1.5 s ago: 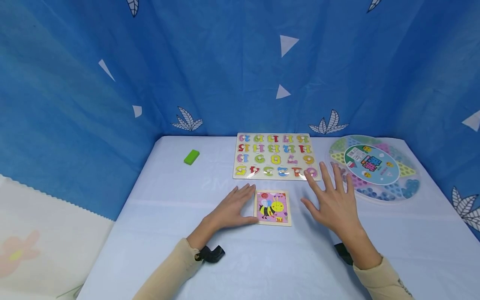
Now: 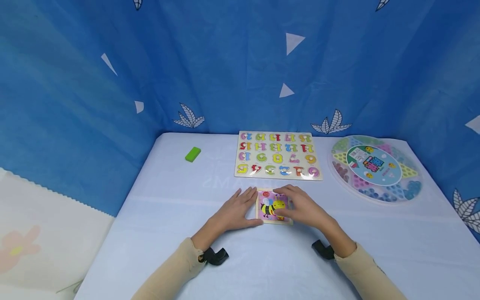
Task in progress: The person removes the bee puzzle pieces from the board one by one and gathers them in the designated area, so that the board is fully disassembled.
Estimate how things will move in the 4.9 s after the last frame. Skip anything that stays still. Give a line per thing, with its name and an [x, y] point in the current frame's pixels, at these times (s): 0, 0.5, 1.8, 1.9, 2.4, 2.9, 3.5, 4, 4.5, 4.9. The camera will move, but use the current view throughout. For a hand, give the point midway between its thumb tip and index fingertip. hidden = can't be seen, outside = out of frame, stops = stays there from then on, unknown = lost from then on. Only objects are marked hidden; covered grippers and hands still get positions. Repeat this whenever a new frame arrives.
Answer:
pink jigsaw piece with red circle: [265, 195] [265, 195] [265, 195] [265, 195] [266, 194] [266, 195] [265, 194] [265, 194] [272, 193] [281, 195]
right hand: [275, 204] [263, 200] [262, 199] [262, 200] [263, 199] [263, 199] [262, 199] [263, 197] [271, 196] [281, 198]

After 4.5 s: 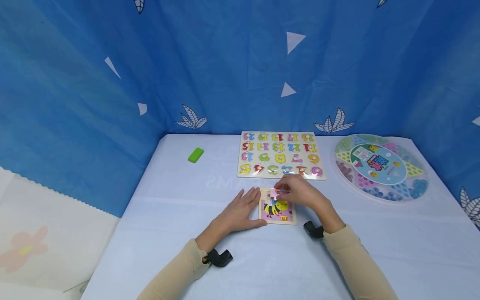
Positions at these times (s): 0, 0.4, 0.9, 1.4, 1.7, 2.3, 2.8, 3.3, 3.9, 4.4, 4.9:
pink jigsaw piece with red circle: [275, 193] [284, 195] [295, 195] [302, 196] [303, 196] [304, 196] [305, 196] [305, 196] [305, 196] hidden hidden
right hand: [274, 196] [284, 198] [297, 197] [303, 198] [305, 198] [305, 198] [306, 198] [306, 198] [305, 197] [291, 201] [280, 200]

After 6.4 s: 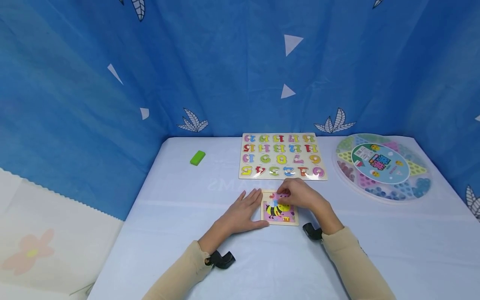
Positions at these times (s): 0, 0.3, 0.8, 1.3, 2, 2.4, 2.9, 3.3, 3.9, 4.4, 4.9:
pink jigsaw piece with heart: [277, 197] [277, 197] [277, 197] [277, 196] [276, 196] [276, 196] [278, 196] [280, 196] [284, 196] [289, 196] [299, 198]
right hand: [276, 201] [276, 201] [276, 201] [278, 200] [277, 200] [278, 199] [280, 200] [283, 200] [285, 200] [292, 200] [301, 202]

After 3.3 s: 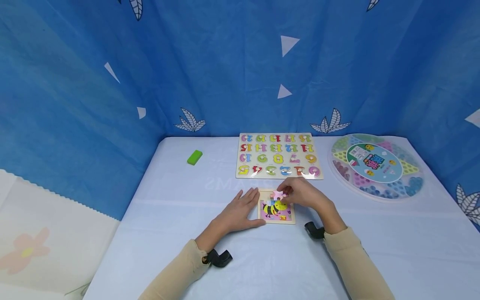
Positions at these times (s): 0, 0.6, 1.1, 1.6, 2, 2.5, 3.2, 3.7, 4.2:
pink jigsaw piece with heart: [277, 195] [280, 195] [286, 195] [295, 197] [300, 197] [310, 197] [318, 195] stops
right hand: [279, 199] [281, 199] [289, 199] [297, 201] [304, 200] [313, 201] [321, 199] stops

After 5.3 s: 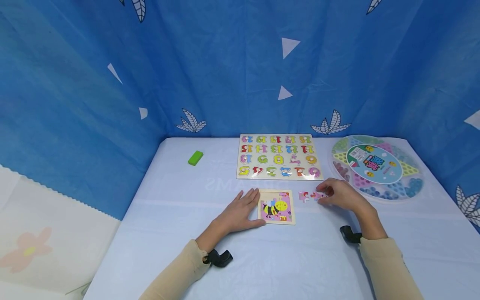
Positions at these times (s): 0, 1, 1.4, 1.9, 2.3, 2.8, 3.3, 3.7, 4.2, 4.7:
right hand: [318, 198] [290, 198] [283, 199] stops

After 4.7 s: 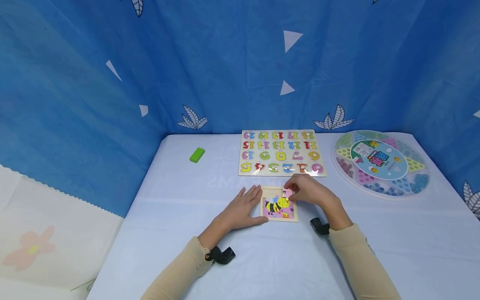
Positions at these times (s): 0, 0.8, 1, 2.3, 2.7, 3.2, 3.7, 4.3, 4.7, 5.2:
pink jigsaw piece with yellow tab: [287, 193] [299, 194] [302, 194] [331, 193] [337, 194] stops
right hand: [287, 196] [300, 197] [302, 197] [331, 194] [337, 196] [339, 197] [339, 197] [338, 196] [327, 197] [314, 200]

